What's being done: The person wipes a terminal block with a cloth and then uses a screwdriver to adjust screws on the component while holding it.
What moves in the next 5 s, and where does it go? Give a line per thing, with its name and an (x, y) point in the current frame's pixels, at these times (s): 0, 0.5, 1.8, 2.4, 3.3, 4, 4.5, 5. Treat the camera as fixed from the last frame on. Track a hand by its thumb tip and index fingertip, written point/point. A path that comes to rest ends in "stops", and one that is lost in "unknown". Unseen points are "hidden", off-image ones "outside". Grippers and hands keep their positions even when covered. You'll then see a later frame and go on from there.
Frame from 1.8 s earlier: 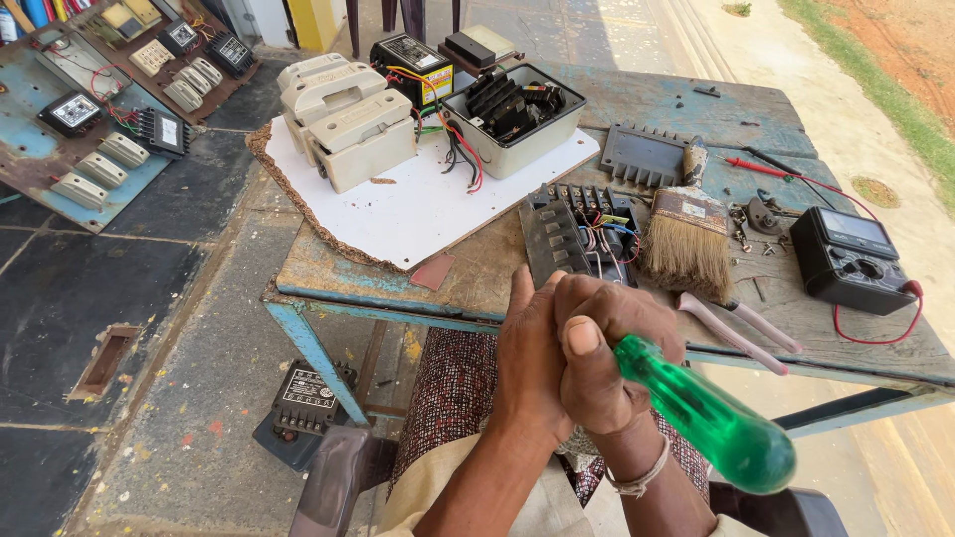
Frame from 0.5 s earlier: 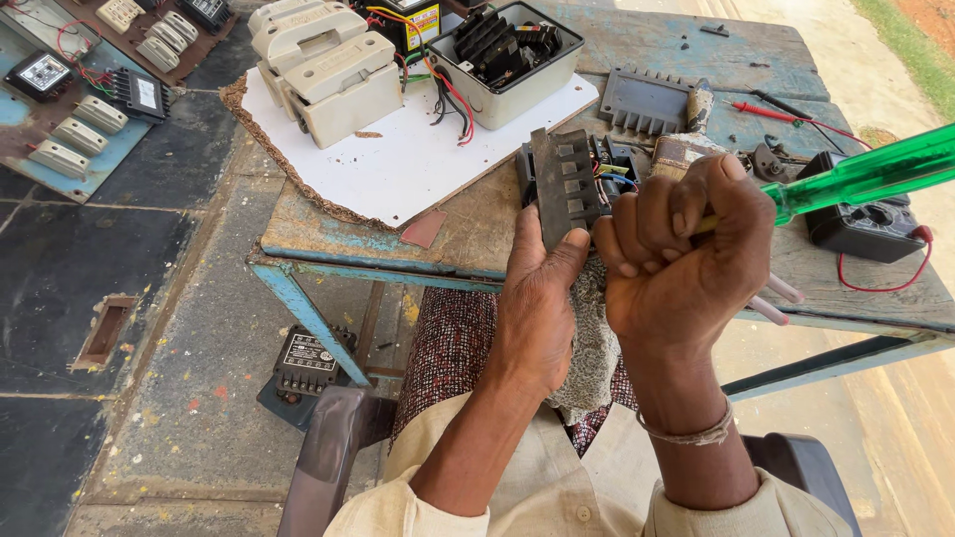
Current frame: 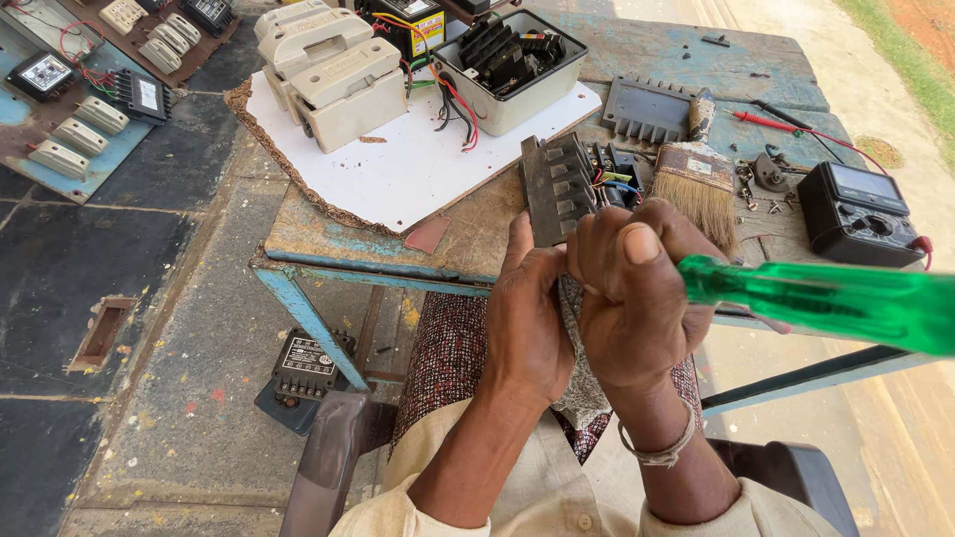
dark grey plastic terminal block: (558, 191) (579, 199) (501, 169) (582, 180) (585, 218) (619, 245) (596, 243) (596, 241)
green-handled screwdriver: (731, 285) (782, 172) (546, 344) (632, 317) (756, 271) (747, 247) (712, 268) (953, 303)
grey cleaning cloth: (579, 365) (597, 352) (558, 376) (589, 342) (626, 327) (620, 351) (597, 351) (596, 358)
left hand: (558, 248)/(578, 218) (591, 279)/(565, 211) (528, 262)/(493, 163) (563, 221)/(567, 171) (577, 283)/(600, 197) (597, 300)/(626, 220) (602, 250)/(602, 263) (591, 251)/(578, 288)
right hand: (652, 233)/(637, 288) (703, 157)/(685, 231) (552, 302)/(550, 260) (611, 251)/(621, 231) (686, 219)/(689, 217) (656, 241)/(691, 224) (640, 268)/(666, 245) (948, 242)/(786, 286)

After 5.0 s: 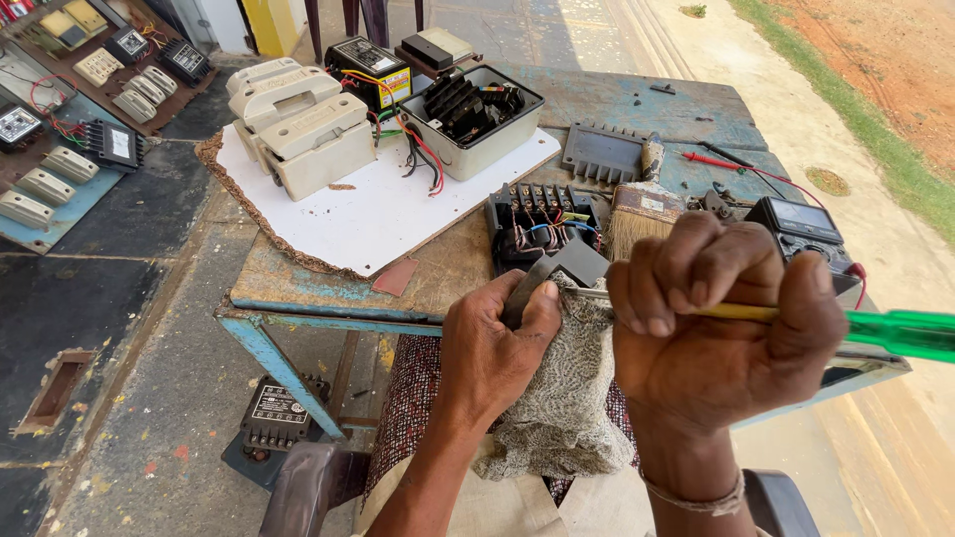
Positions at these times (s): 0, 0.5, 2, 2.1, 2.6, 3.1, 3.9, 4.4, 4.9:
dark grey plastic terminal block: (552, 277) (544, 303) (500, 292) (492, 289) (440, 281) (455, 283) (479, 287) (493, 294) (506, 300)
green-handled screwdriver: (854, 327) (780, 310) (587, 353) (548, 374) (563, 370) (502, 279) (581, 206) (526, 252) (704, 208)
grey cleaning cloth: (564, 391) (565, 408) (545, 412) (532, 414) (556, 421) (475, 332) (532, 317) (516, 333) (605, 292)
left hand: (548, 288)/(539, 323) (565, 313)/(546, 310) (457, 252)/(504, 268) (445, 249)/(492, 264) (371, 239)/(431, 241) (439, 250)/(474, 265) (492, 281)/(505, 288) (516, 289)/(500, 289) (463, 265)/(501, 258)
right hand: (844, 272)/(716, 316) (716, 260)/(658, 316) (545, 357)/(542, 364) (523, 381)/(530, 365) (562, 397)/(567, 399) (495, 271)/(518, 269) (540, 211)/(564, 236) (530, 251)/(553, 243) (637, 222)/(633, 257)

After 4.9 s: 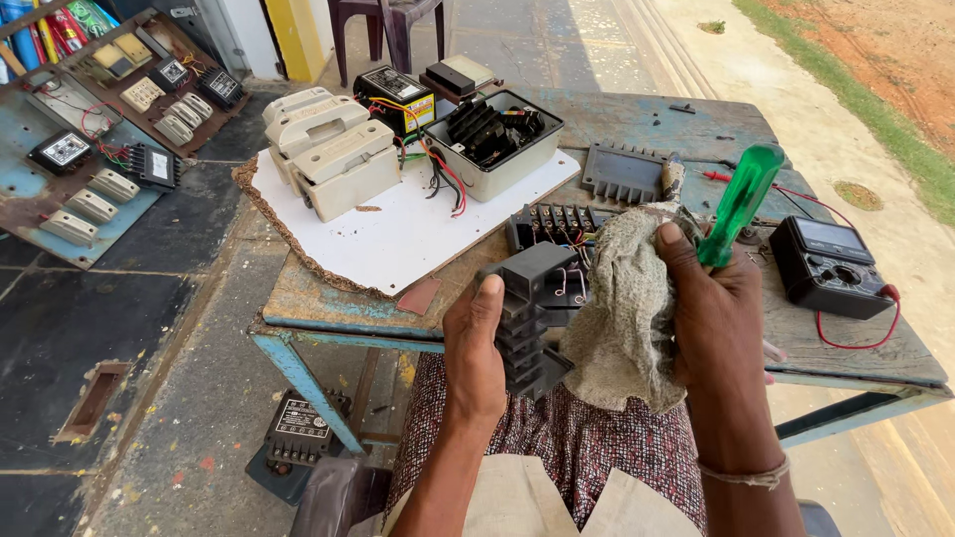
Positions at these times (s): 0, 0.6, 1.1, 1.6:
dark grey plastic terminal block: (528, 321) (528, 314) (542, 376) (517, 343)
green-handled screwdriver: (727, 231) (662, 280) (528, 298) (512, 311)
grey cleaning cloth: (627, 313) (580, 331) (512, 286) (504, 328)
left hand: (487, 286)/(523, 278) (480, 282)/(521, 260) (504, 307)/(538, 282) (463, 281)/(515, 264)
right hand: (658, 245)/(655, 279) (599, 275)/(596, 278) (537, 289)/(546, 252) (536, 309)/(531, 267)

